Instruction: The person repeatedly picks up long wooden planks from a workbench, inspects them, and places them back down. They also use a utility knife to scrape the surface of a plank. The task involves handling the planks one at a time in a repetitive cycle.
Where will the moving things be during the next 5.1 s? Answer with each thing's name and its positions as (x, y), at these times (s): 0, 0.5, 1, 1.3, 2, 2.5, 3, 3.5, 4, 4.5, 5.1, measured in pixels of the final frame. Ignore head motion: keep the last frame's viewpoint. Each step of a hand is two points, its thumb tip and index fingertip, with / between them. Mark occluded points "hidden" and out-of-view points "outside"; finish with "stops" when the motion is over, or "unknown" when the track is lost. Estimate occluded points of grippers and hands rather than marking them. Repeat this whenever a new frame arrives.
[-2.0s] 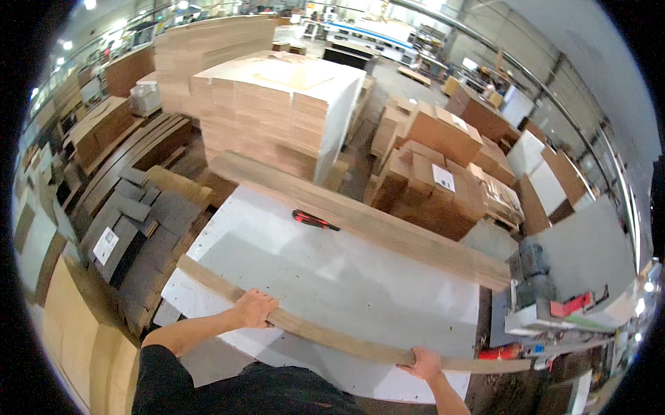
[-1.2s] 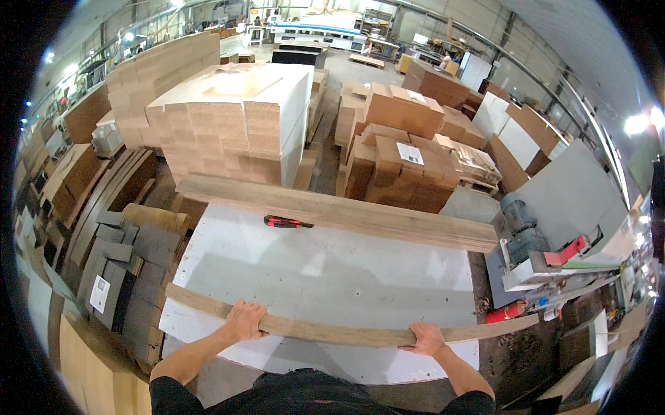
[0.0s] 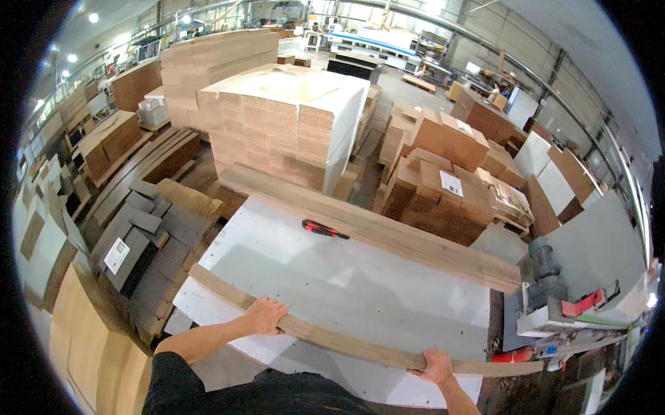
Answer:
bundle of long wooden planks: (348, 345) (351, 346) (351, 347) (351, 350) (366, 349) (381, 353) (379, 358) (388, 356) (373, 357) stops
left hand: (285, 333)/(281, 316) (285, 333)/(282, 315) (285, 333)/(282, 316) (284, 336)/(282, 317) (273, 329)/(275, 309) (313, 347)/(316, 326) (315, 347)/(313, 331) (306, 341)/(313, 323) (313, 347)/(310, 333) (319, 347)/(317, 332) (319, 348)/(317, 332)

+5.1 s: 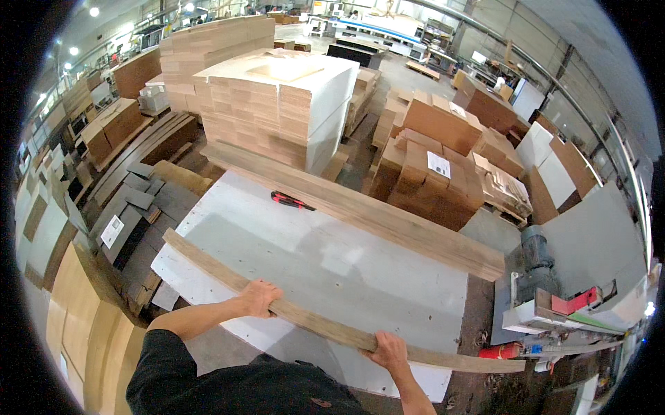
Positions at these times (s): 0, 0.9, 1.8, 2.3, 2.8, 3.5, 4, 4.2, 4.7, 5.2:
bundle of long wooden planks: (327, 329) (336, 332) (341, 343) (333, 345) (311, 324) (299, 314) (293, 311) (294, 310) (284, 303) (262, 293)
long wooden plank: hidden (534, 297) (519, 286) (499, 284) (457, 266) (316, 280) (276, 295) (280, 298) (275, 294) (223, 272)
left hand: (276, 316)/(275, 300) (265, 312)/(270, 295) (260, 316)/(264, 298) (259, 316)/(262, 299) (275, 316)/(273, 300) (281, 314)/(292, 282) (283, 307)/(296, 275) (285, 309)/(297, 276) (278, 304)/(277, 268) (184, 239)/(185, 222)
right hand: (361, 351)/(377, 341) (361, 347)/(371, 332) (491, 280)/(494, 274) (504, 271)/(507, 280) (480, 254)/(483, 267) (339, 272)/(351, 271) (308, 294)/(314, 290) (313, 297)/(317, 294) (308, 324)/(314, 298) (313, 329)/(320, 297)

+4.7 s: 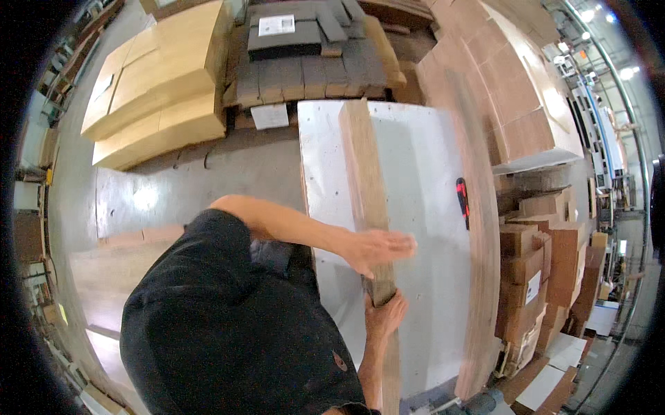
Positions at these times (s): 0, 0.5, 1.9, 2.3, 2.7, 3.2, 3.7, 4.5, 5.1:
bundle of long wooden planks: (378, 272) (377, 257) (376, 290) (370, 305) (329, 306) (248, 280) (205, 322) (172, 317) (166, 317)
long wooden plank: (391, 275) (392, 233) hidden hidden hidden hidden hidden hidden hidden
left hand: (375, 271)/(413, 254) (364, 126)/(375, 106) (351, 68)/(375, 52) (344, 67)/(359, 53) (396, 92)/(414, 81) (438, 170)/(459, 170) (381, 324)/(403, 319) (260, 329)/(274, 321) (219, 337)/(231, 329)
right hand: (369, 300)/(398, 293) (366, 304)/(402, 296) (371, 383)/(390, 363) (366, 380)/(382, 365) (309, 367)/(324, 346) (192, 315)/(210, 307) (164, 326)/(179, 320) (147, 324)/(153, 316) (134, 319)/(138, 313)

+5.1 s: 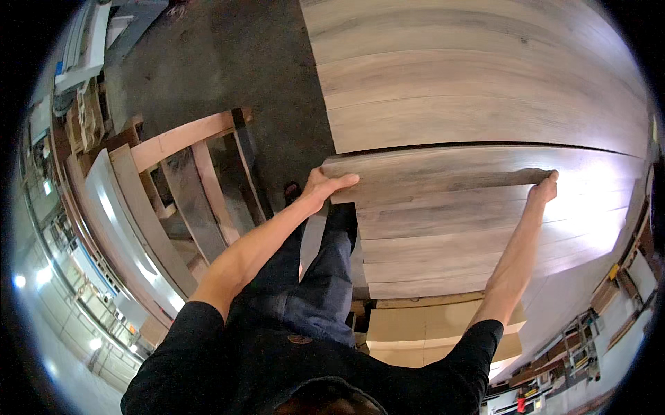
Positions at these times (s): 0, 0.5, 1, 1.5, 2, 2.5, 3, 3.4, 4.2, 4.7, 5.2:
bundle of long wooden planks: (488, 169) (488, 166) (497, 181) (471, 154) hidden hidden hidden hidden hidden hidden hidden
long wooden plank: (55, 121) (55, 121) (55, 121) (55, 121) (55, 121) (111, 173) (159, 203) (154, 239) (202, 273) (198, 253) (212, 250)
left hand: (355, 179)/(344, 169) (367, 171)/(350, 169) (365, 172)/(348, 168) (362, 178)/(335, 162) (142, 277)/(131, 281) (142, 269)/(127, 270) (190, 339)/(169, 336) (237, 356)/(234, 355) (233, 344)/(231, 340) (249, 366)/(242, 369) (222, 338)/(225, 339)
right hand: (557, 171)/(546, 170) (562, 170)/(552, 170) (560, 171)/(555, 169) (505, 178)/(494, 168) (261, 234)/(268, 218) (190, 272)/(192, 255) (90, 219)/(101, 211) (135, 255)/(142, 257) (177, 300)/(166, 303) (158, 277)/(156, 276) (178, 288)/(175, 281)

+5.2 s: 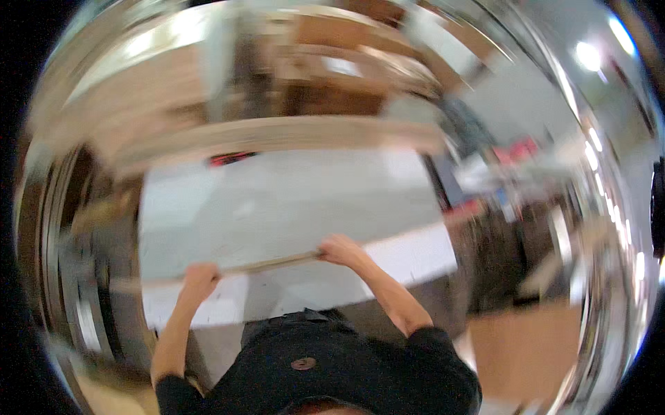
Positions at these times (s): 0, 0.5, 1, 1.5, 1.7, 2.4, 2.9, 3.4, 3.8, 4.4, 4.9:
long wooden plank: (296, 258) (360, 251) (355, 251) (335, 258) (339, 259) (355, 253) (331, 259) (311, 260) (303, 258) (301, 249) (279, 258)
long wooden plank: hidden (526, 204) (526, 204) (526, 204) (526, 204) (441, 148) (418, 153) (363, 173) (316, 253) (282, 318) (192, 373)
left hand: (220, 278)/(215, 279) (271, 263)/(267, 255) (271, 263)/(266, 258) (279, 270)/(270, 266) (277, 271)/(270, 266) (269, 279)/(263, 275) (277, 274)/(270, 269) (284, 268)/(275, 262) (289, 260)/(285, 219) (287, 254)/(283, 219) (148, 262)/(124, 272)
right hand: (317, 257)/(323, 253) (343, 256)/(347, 247) (342, 253)/(345, 244) (345, 261)/(353, 254) (345, 262)/(353, 258) (438, 162)/(440, 155) (439, 146)/(442, 144) (375, 158)/(379, 157) (324, 199)/(337, 192) (330, 250)/(329, 239) (334, 249)/(330, 238)

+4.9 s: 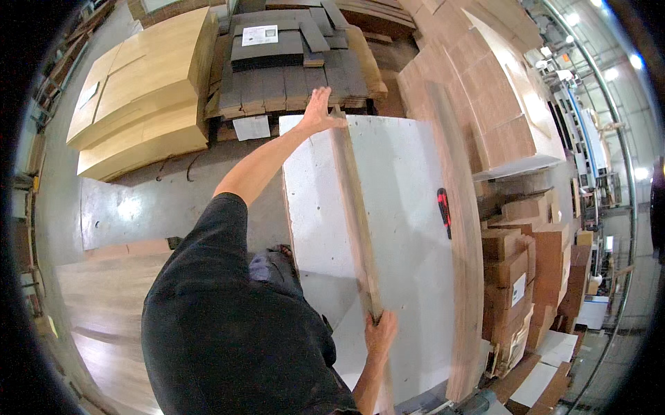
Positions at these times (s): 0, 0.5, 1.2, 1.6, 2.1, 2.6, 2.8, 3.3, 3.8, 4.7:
long wooden plank: (366, 270) (366, 265) (366, 299) (371, 308) (378, 324) (380, 350) (371, 327) (371, 316) (371, 317) (360, 322)
long wooden plank: (372, 270) (373, 260) (382, 308) (388, 330) (401, 348) (392, 372) (389, 349) (388, 334) (389, 339) (374, 340)
left hand: (345, 121)/(331, 90) (350, 134)/(347, 116) (350, 220)/(386, 206) (355, 261)/(365, 250) (362, 251)/(376, 241) (352, 248)/(365, 237) (353, 263)/(361, 247) (354, 269)/(362, 251) (353, 261)/(362, 249) (347, 252)/(361, 242)
right hand: (369, 317)/(380, 313) (369, 315)/(381, 312) (359, 298)/(371, 304) (364, 310)/(376, 315) (386, 330)/(389, 336) (375, 337)/(379, 341) (373, 341)/(379, 346) (375, 343)/(383, 347) (374, 342)/(381, 344) (445, 397)/(442, 394)

